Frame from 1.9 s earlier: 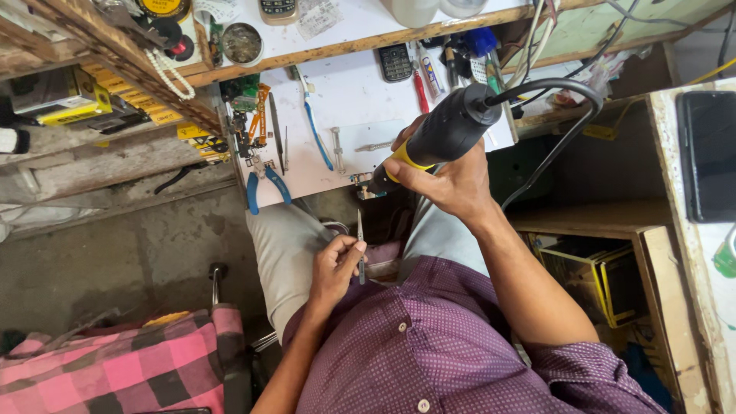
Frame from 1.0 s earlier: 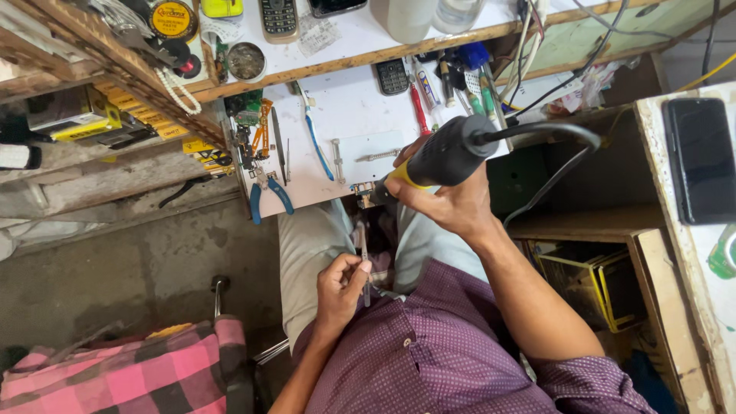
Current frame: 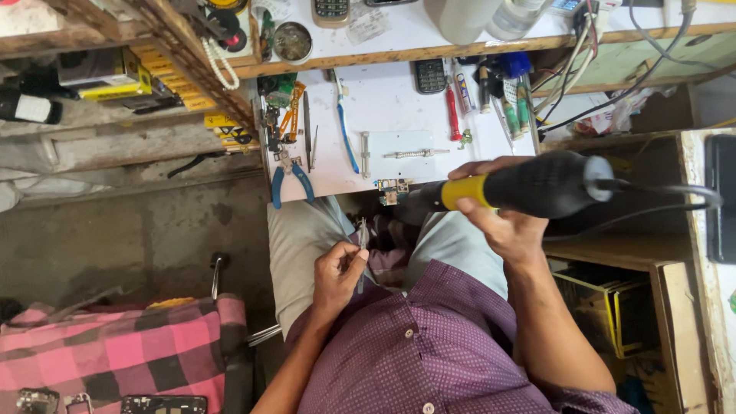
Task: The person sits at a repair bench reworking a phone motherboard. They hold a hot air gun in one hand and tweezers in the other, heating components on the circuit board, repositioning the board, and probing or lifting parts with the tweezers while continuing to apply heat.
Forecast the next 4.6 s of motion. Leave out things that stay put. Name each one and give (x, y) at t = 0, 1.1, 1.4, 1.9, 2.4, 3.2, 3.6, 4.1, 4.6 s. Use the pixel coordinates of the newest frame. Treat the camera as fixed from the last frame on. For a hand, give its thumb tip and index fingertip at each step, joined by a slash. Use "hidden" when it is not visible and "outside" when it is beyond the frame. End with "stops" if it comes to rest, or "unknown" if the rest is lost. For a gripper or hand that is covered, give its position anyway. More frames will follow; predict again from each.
black and yellow hot air gun: (512, 189) (505, 174) (495, 165) (490, 157) (480, 147) (464, 133) (473, 131) (491, 133) (487, 129)
silver metal tweezers: (362, 253) (371, 238) (371, 234) (372, 231) (371, 228) (369, 225) stops
left hand: (365, 252)/(361, 260) (375, 236)/(369, 244) (375, 233)/(368, 240) (375, 230)/(368, 237) (374, 227)/(368, 234) (373, 223)/(367, 231) (371, 222)/(365, 229) stops
right hand: (460, 200)/(487, 166) (450, 185)/(476, 156) (444, 177)/(469, 148) (441, 169)/(464, 142) (433, 159)/(455, 130) (418, 151)/(437, 121) (427, 149)/(447, 119) (444, 151)/(464, 122) (440, 149)/(460, 121)

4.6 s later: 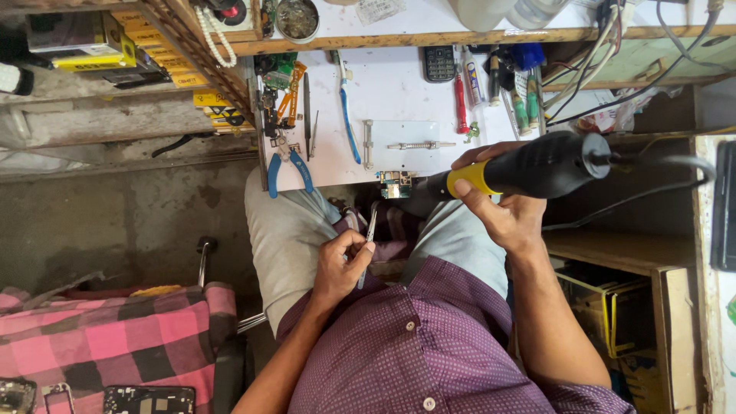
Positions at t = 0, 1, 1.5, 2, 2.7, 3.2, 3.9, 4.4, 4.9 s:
black and yellow hot air gun: (511, 171) (477, 165) (487, 162) (469, 159) (477, 162) (463, 161) (485, 160) stops
silver metal tweezers: (368, 246) (366, 245) (384, 251) (378, 249) (378, 250) (378, 249) (381, 245) (381, 238) (381, 236)
left hand: (371, 244)/(364, 252) (368, 243)/(362, 251) (382, 254)/(387, 248) (377, 251)/(389, 243) (378, 249)/(388, 239) (377, 248)/(386, 245) (383, 241)/(385, 246) (381, 231)/(386, 240) (381, 229)/(387, 238)
right hand: (457, 188)/(481, 160) (431, 183)/(453, 151) (439, 178)/(460, 149) (425, 179)/(445, 151) (427, 177)/(450, 147) (418, 178)/(437, 146) (437, 179)/(460, 149) (442, 180)/(465, 151) (437, 181)/(459, 152)

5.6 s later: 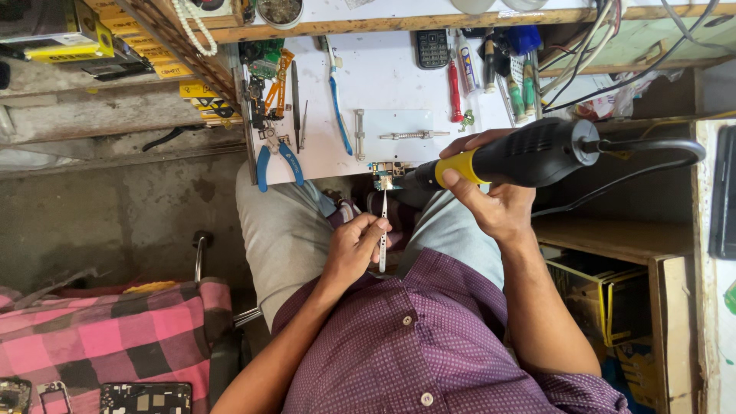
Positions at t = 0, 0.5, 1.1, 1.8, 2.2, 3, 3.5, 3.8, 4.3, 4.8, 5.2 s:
black and yellow hot air gun: (500, 161) (480, 162) (469, 162) (467, 160) (465, 160) (458, 157) (457, 156) (457, 153) (470, 151) stops
right hand: (446, 175)/(470, 146) (431, 179)/(454, 148) (420, 180)/(443, 149) (418, 178)/(439, 149) (417, 178)/(440, 147) (413, 175)/(434, 144) (411, 175)/(431, 141) (412, 173)/(432, 142) (421, 172)/(443, 139) stops

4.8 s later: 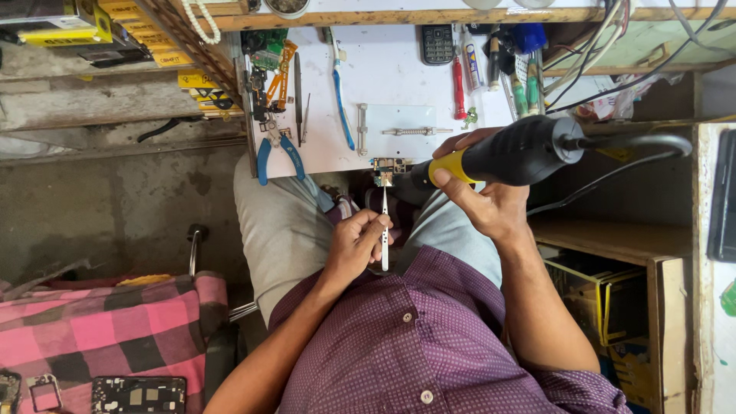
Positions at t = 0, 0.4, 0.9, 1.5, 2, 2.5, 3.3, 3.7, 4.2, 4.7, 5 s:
right hand: (438, 175)/(460, 146) (439, 174)/(462, 144) (439, 173)/(462, 142) (439, 170)/(461, 138) (433, 164)/(456, 135) stops

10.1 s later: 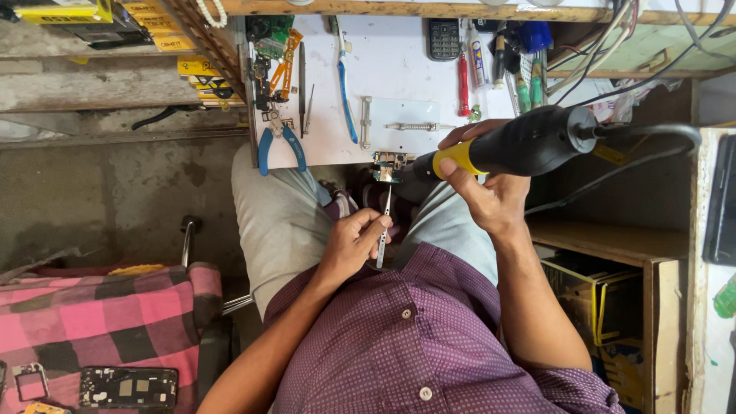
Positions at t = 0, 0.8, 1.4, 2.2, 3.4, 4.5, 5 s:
black and yellow hot air gun: (497, 151) (513, 157) (512, 156) (513, 157) (498, 160) (500, 158) (491, 158)
right hand: (444, 165)/(467, 135) (455, 169)/(484, 139) (455, 167)/(483, 139) (457, 168)/(484, 140) (444, 172)/(472, 143) (446, 171)/(474, 145) (439, 171)/(464, 142)

